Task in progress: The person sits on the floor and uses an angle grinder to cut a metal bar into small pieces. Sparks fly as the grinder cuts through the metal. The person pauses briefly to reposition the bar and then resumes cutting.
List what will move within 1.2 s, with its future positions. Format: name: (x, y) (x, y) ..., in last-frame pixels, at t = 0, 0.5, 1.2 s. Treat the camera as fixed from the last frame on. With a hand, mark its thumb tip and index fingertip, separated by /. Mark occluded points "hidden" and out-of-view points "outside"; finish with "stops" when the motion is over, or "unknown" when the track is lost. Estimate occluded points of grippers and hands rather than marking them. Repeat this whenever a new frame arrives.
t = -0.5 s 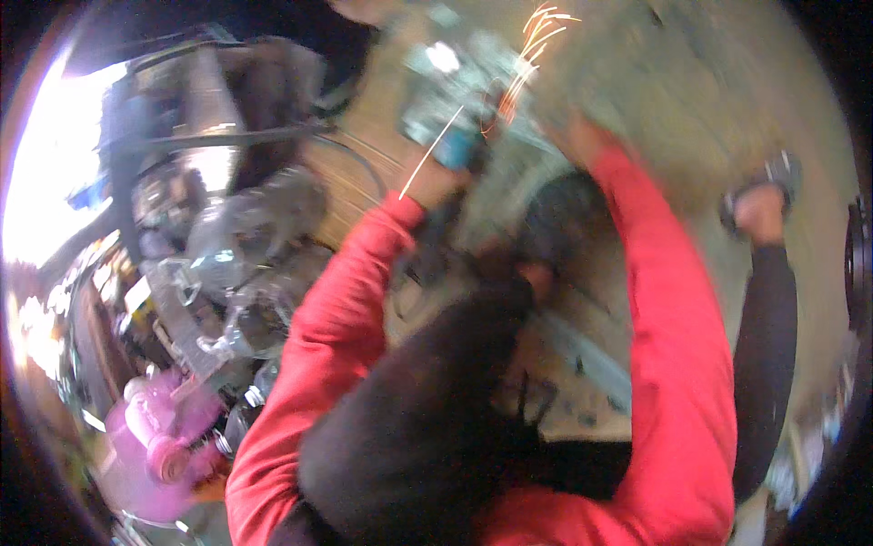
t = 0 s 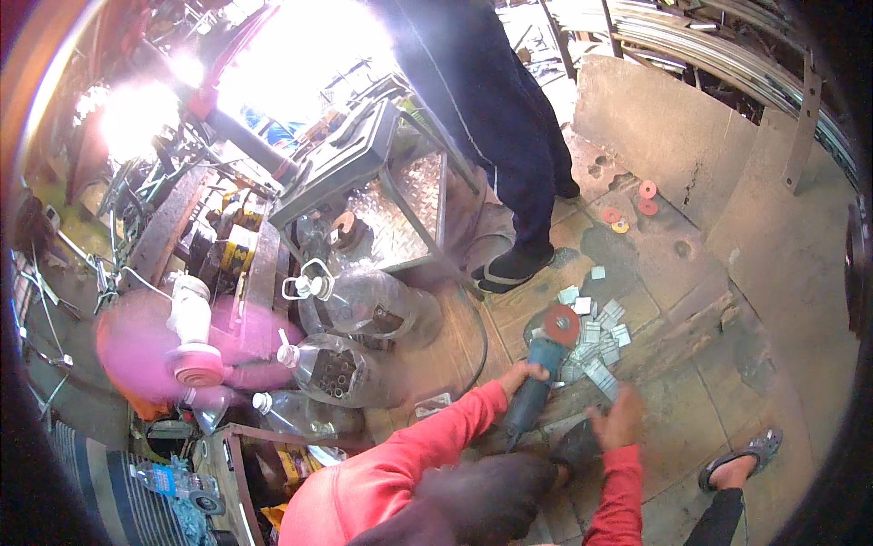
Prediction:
blue angle grinder with red disc: (537, 374) (514, 384) (484, 372)
flat grey metal bar: (603, 379) (603, 379) (602, 399)
left hand: (545, 374)/(552, 375) (512, 375)/(532, 378) (498, 373)/(494, 375)
right hand: (585, 414)/(618, 385) (518, 446)/(516, 400) (626, 423)/(639, 398)

